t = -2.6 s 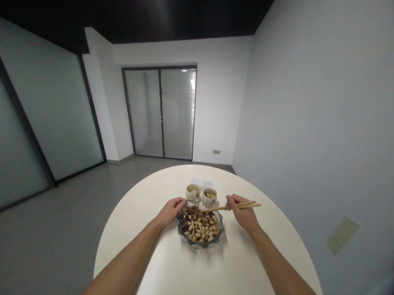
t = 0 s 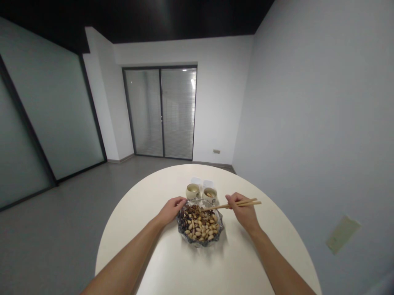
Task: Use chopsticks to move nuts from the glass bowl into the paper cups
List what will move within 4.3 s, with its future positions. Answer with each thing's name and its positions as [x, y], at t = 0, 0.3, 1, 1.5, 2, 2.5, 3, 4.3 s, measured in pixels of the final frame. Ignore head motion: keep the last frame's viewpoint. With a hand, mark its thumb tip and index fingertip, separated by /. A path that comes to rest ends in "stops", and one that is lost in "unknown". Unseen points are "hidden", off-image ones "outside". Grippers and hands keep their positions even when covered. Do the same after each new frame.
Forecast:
pair of wooden chopsticks: [233, 205] [231, 206] [235, 201] [234, 197] [234, 194] [232, 193] [232, 195] [235, 195]
small dark brown nut: hidden hidden [204, 194] [208, 187] [209, 183] hidden hidden hidden
right hand: [226, 195]/[229, 206] [222, 199]/[224, 202] [230, 193]/[227, 196] [231, 190]/[228, 192] [232, 188]/[229, 189] [228, 189]/[226, 191] [228, 189]/[226, 191] [231, 189]/[230, 190]

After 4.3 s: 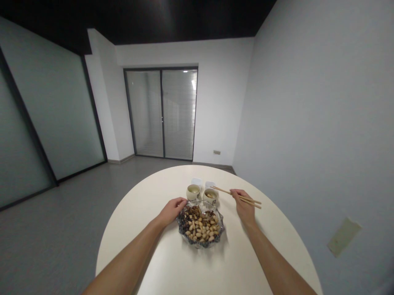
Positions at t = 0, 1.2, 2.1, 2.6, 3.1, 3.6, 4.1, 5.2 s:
pair of wooden chopsticks: [236, 196] [228, 207] [229, 205] [228, 206] [229, 205] [230, 204] [237, 200] [233, 196]
small dark brown nut: hidden hidden hidden hidden hidden [202, 205] [207, 193] [212, 187]
right hand: [233, 190]/[231, 191] [217, 204]/[218, 207] [219, 202]/[220, 207] [221, 201]/[220, 197] [223, 199]/[221, 197] [223, 198]/[223, 198] [230, 193]/[230, 192] [227, 192]/[225, 190]

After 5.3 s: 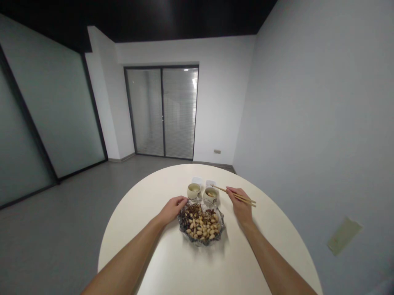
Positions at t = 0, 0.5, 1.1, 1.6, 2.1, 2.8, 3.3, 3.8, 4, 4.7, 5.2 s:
pair of wooden chopsticks: [233, 194] [237, 195] [225, 208] [226, 206] [224, 207] [231, 204] [236, 199] [236, 198] [237, 198] [239, 197] [237, 198]
pale beige nut: hidden hidden hidden hidden hidden [201, 213] [203, 199] [204, 197] [205, 196] [210, 191] [214, 193]
right hand: [228, 190]/[226, 189] [234, 189]/[232, 192] [220, 200]/[221, 205] [221, 200]/[219, 200] [220, 200]/[220, 201] [225, 197]/[224, 197] [233, 191]/[233, 191] [233, 191]/[233, 191] [233, 191]/[233, 191] [234, 190]/[233, 190] [230, 194]/[227, 194]

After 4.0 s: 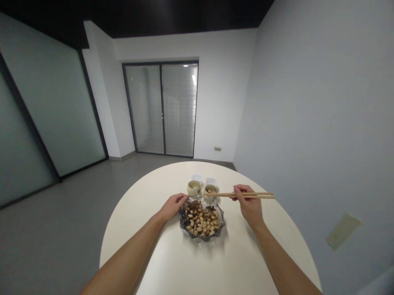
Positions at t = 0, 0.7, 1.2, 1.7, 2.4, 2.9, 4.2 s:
pair of wooden chopsticks: [238, 195] [240, 193] [238, 195] [238, 195] [236, 197] [225, 207] [224, 205]
pale beige nut: [206, 193] [211, 188] [214, 190] hidden hidden hidden hidden
right hand: [234, 188]/[234, 188] [235, 187]/[234, 186] [231, 191]/[228, 191] [231, 191]/[229, 191] [229, 192]/[228, 193] [219, 200]/[217, 202] [218, 199]/[218, 201]

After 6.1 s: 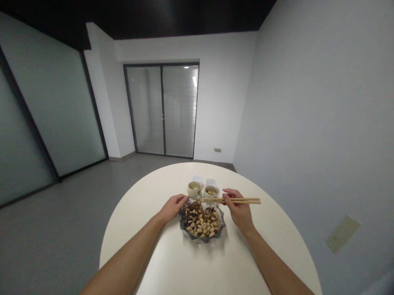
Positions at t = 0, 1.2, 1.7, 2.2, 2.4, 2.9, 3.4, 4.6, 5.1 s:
pair of wooden chopsticks: [230, 200] [229, 198] [228, 196] [223, 192] [221, 190] [215, 189] [206, 176] [223, 202] [228, 199]
small tan nut: [201, 199] [199, 195] [199, 191] [197, 187] [196, 186] [194, 187] hidden hidden hidden
right hand: [224, 194]/[222, 192] [224, 192]/[223, 191] [222, 190]/[222, 189] [219, 186]/[218, 186] [217, 186]/[216, 186] [211, 185]/[209, 186] [202, 171]/[202, 173] [217, 197]/[216, 197] [221, 194]/[219, 192]

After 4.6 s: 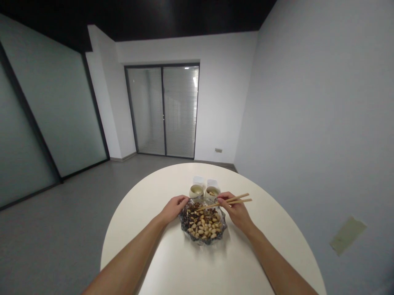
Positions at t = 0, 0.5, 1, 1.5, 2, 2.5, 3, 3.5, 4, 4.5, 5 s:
pair of wooden chopsticks: [225, 203] [230, 200] [229, 201] [227, 202] [230, 201] [230, 202] [230, 202] [235, 200] [242, 196] stops
small dark brown nut: hidden hidden hidden hidden hidden hidden [203, 208] [204, 199] [210, 189] [214, 186] [215, 184]
right hand: [219, 199]/[218, 198] [222, 195]/[221, 193] [221, 196]/[220, 194] [220, 197]/[219, 196] [223, 196]/[221, 195] [223, 195]/[223, 201] [226, 194]/[227, 205] [231, 192]/[231, 204] [239, 189]/[235, 196] stops

